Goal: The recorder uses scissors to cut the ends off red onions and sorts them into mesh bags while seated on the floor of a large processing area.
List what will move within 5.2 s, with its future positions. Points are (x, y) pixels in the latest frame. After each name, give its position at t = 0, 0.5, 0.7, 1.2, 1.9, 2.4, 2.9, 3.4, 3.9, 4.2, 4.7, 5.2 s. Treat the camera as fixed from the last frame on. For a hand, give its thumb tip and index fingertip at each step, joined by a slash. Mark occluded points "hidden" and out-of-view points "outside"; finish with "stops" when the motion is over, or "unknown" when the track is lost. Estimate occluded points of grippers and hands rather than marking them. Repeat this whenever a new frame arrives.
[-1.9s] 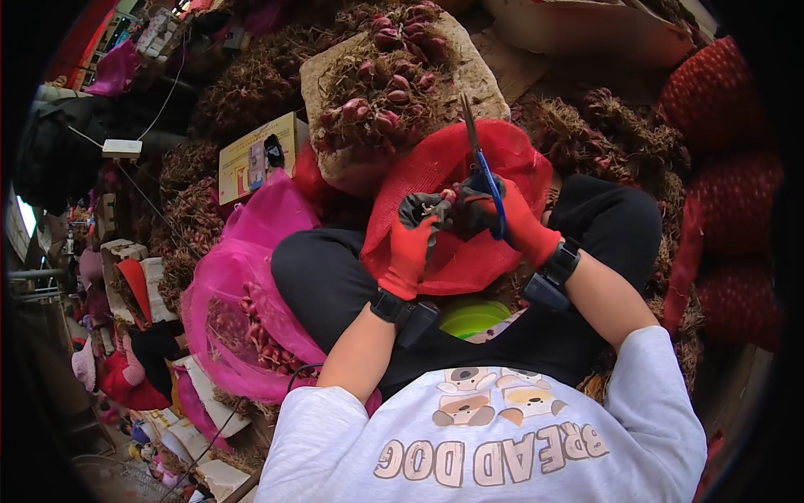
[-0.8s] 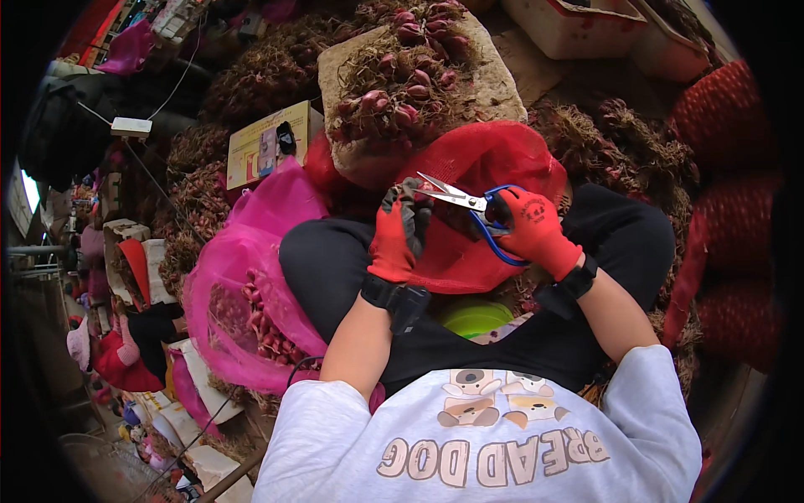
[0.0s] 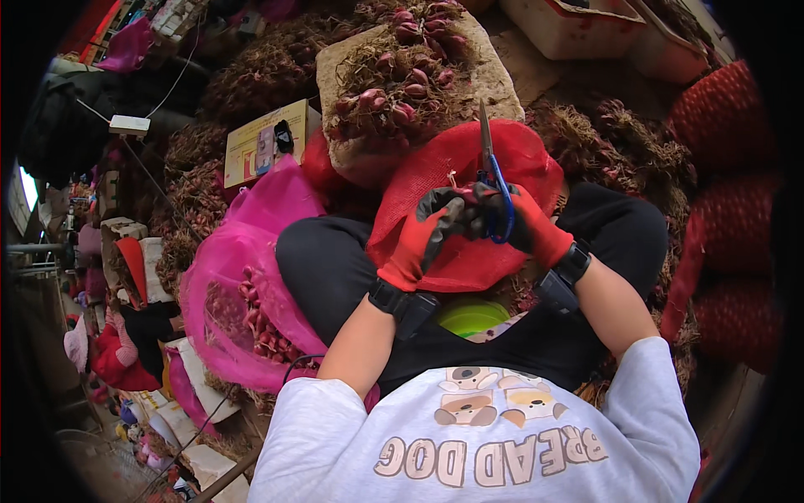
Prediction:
blue-handled scissors: (490, 161) (476, 175) (475, 179) (488, 164) (480, 171) (487, 172) (487, 159) (487, 156) (487, 165) (476, 170) (421, 148) (474, 150)
small red onion: (465, 196) (460, 200) (459, 200) (466, 201) (460, 208) (468, 202) (432, 216) hidden hidden hidden hidden hidden
red onion with roots: hidden hidden hidden hidden hidden hidden hidden hidden (393, 135) (387, 140) (375, 151) (430, 180)
left hand: (452, 200)/(461, 195) (451, 206)/(459, 193) (453, 209)/(461, 200) (453, 206)/(458, 199) (458, 210)/(466, 202) (461, 211)/(461, 207) (420, 227)/(422, 208) (235, 310)/(215, 295) (412, 136)/(382, 138) (393, 144)/(375, 140) (367, 150)/(373, 144) (425, 186)/(431, 171)
right hand: (489, 192)/(478, 197) (471, 208)/(467, 204) (468, 213)/(466, 206) (479, 194)/(474, 194) (473, 201)/(468, 207) (480, 192)/(470, 202) (480, 196)/(474, 189) (482, 183)/(476, 185) (492, 194)/(495, 174) (473, 193)/(477, 192) (438, 171)/(439, 180) (480, 177)/(478, 183)

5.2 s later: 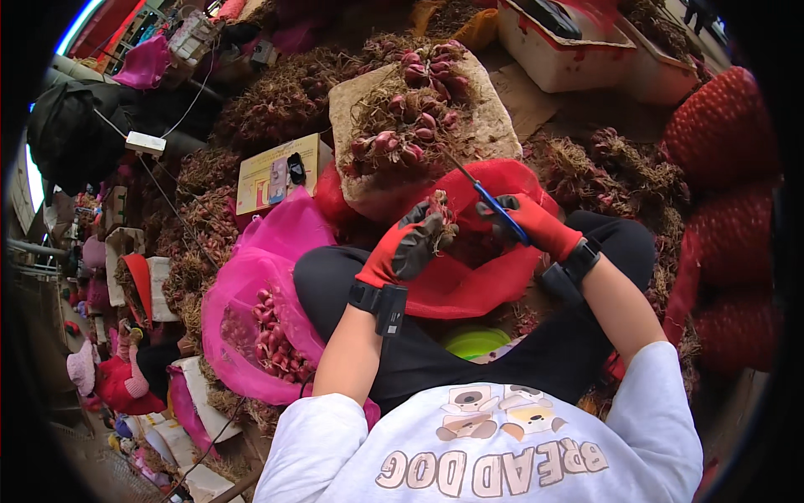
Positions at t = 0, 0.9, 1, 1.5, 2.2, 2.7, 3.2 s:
blue-handled scissors: (477, 186) (489, 193) (497, 187) (506, 184) (491, 205) (488, 196) (478, 207)
red onion with roots: (438, 214) (471, 241) (478, 239) (471, 243) (472, 236) stops
left hand: (433, 219)/(439, 205) (462, 238)/(473, 234) (465, 234)/(475, 235) (458, 236)/(472, 239) (476, 246)/(472, 228) (456, 229)/(464, 221) (462, 235)/(472, 229)
right hand: (483, 211)/(481, 216) (489, 226)/(487, 228) (489, 225)/(486, 225) (493, 213)/(489, 213) (487, 236)/(477, 230) (480, 234)/(474, 226) (473, 236)/(472, 226)

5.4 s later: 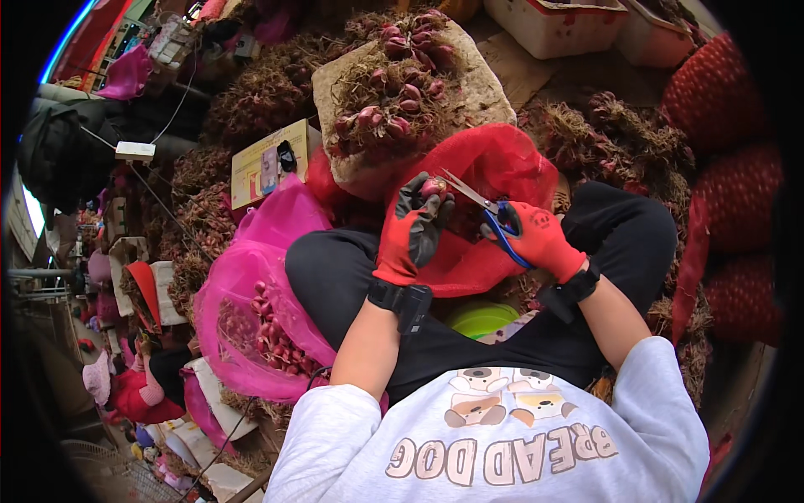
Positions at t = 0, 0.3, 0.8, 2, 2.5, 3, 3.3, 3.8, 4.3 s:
blue-handled scissors: (489, 207) (487, 209) (486, 209) (486, 174) (486, 145) (433, 124) (438, 125) (410, 134) (397, 128)
small cluster of red onions: hidden hidden hidden (368, 118) (369, 114) (387, 121) (375, 120) (355, 120) (359, 110)
left hand: (429, 198)/(423, 177) (430, 199)/(423, 176) (427, 197)/(420, 172) (256, 342)/(247, 335) (374, 135)/(356, 109) (391, 137)/(377, 112) (397, 144)/(383, 113) (338, 105)/(345, 111) (346, 106)/(352, 106)
right hand: (489, 231)/(497, 214) (495, 231)/(503, 215) (494, 234)/(499, 211) (487, 199)/(497, 185) (494, 166)/(509, 149) (442, 169)/(437, 156) (440, 147)/(442, 158) (421, 138)/(408, 153) (406, 143)/(399, 157)

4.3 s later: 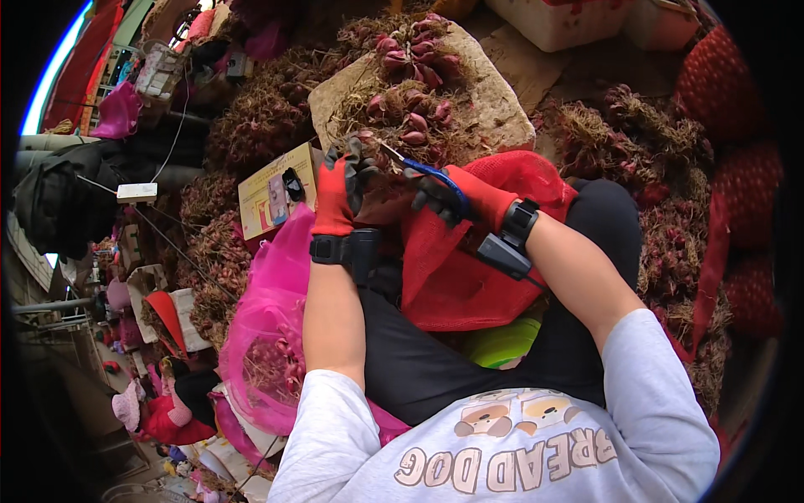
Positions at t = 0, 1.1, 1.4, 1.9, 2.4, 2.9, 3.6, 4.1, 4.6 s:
blue-handled scissors: (407, 162) (507, 192) (500, 197) (487, 215) (496, 211) (507, 239) (505, 242) (507, 238) (506, 249)
small cluster of red onions: (363, 148) (476, 240) (483, 240) (479, 242) (482, 242) (431, 230) (451, 235) (457, 239) (444, 230)
left hand: (348, 142)/(355, 140) (465, 245)/(463, 225) (476, 245)/(475, 223) (472, 250)/(472, 227) (460, 238)/(472, 232) (407, 222)/(433, 220) (440, 234)/(458, 221) (451, 233)/(453, 222) (440, 235)/(431, 212)
right hand: (419, 180)/(412, 193) (498, 229)/(491, 225) (493, 237)/(488, 229) (486, 243)/(484, 225) (489, 247)/(487, 241) (504, 267)/(517, 244) (508, 266)/(519, 244) (516, 263)/(526, 244) (500, 276)/(515, 252)

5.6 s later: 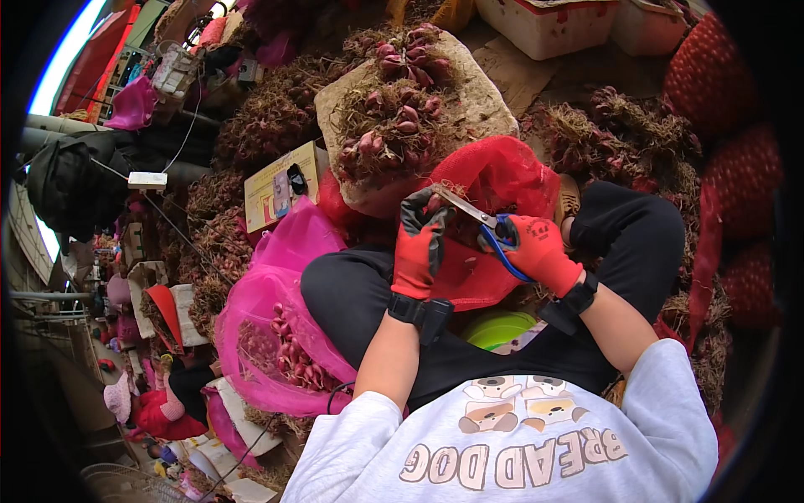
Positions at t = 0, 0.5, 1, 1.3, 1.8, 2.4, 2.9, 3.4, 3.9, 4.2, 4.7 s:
blue-handled scissors: (490, 221) (491, 221) (491, 220) (491, 220) (500, 191) (491, 203) (490, 199) (507, 185) (492, 200) (498, 192) (493, 199)
small cluster of red onions: (433, 204) (434, 205) (434, 204) (437, 204) (471, 213) (478, 222) (475, 223) (475, 230) (471, 230) (476, 225) (478, 235)
left hand: (438, 216)/(428, 193) (442, 222)/(426, 194) (444, 221)/(426, 195) (446, 219)/(433, 195) (462, 222)/(459, 199) (476, 236)/(475, 215) (481, 237)/(479, 212) (457, 219)/(483, 221) (461, 226)/(469, 218) (467, 230)/(467, 212) (473, 234)/(468, 219)
right hand: (489, 245)/(493, 238) (488, 247)/(498, 232) (492, 243)/(501, 228) (493, 241)/(505, 231) (488, 224)/(485, 216) (486, 226)/(481, 221) (491, 226)/(484, 223) (497, 221)/(490, 219) (484, 229)/(482, 226) (489, 220)/(483, 220) (489, 227)/(484, 225)

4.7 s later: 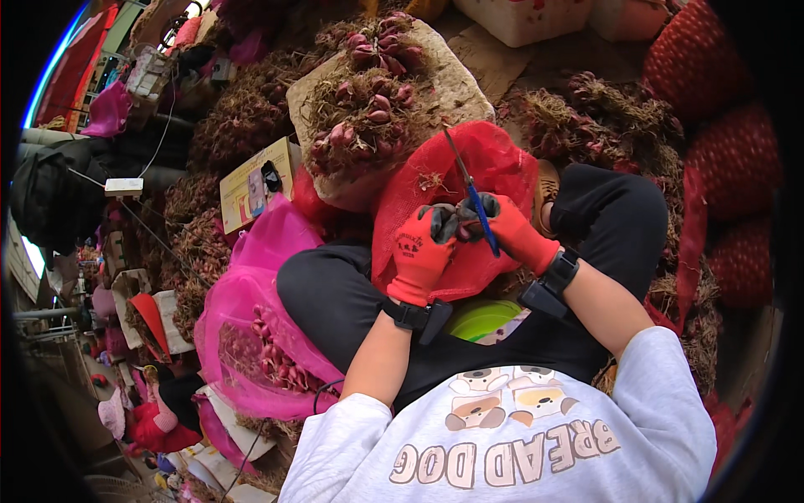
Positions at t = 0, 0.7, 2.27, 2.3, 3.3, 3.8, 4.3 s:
blue-handled scissors: (470, 186) (483, 175) (465, 213) (465, 213) (465, 180) (469, 171) (462, 192)
small cluster of red onions: (456, 224) (456, 219) (405, 196) (405, 196) (447, 216) (448, 206) (450, 214)
left hand: (451, 223)/(446, 208) (448, 219)/(453, 207) (389, 195)/(392, 180) (391, 196)/(395, 180) (444, 219)/(450, 204) (439, 208)/(445, 192) (447, 216)/(447, 196)
right hand: (467, 215)/(462, 213) (471, 212)/(466, 211) (476, 233)/(482, 220) (476, 233)/(483, 220) (462, 216)/(463, 205) (468, 203)/(468, 197) (461, 213)/(459, 201)

